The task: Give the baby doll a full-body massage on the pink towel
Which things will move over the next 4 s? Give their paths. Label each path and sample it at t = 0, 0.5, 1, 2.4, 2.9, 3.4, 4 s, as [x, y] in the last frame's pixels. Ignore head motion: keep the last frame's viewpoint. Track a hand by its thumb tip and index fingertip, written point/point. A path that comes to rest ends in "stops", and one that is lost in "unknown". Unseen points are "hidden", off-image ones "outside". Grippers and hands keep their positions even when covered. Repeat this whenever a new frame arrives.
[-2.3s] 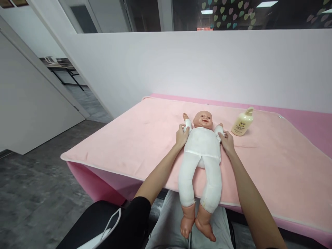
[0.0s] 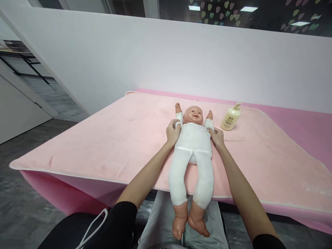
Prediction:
left hand: [178, 125]/[180, 122] [177, 124]/[176, 120] [179, 125]/[180, 123] [178, 123]/[179, 121] [178, 124]/[178, 121] [180, 127]/[179, 128] [176, 124]/[174, 122]

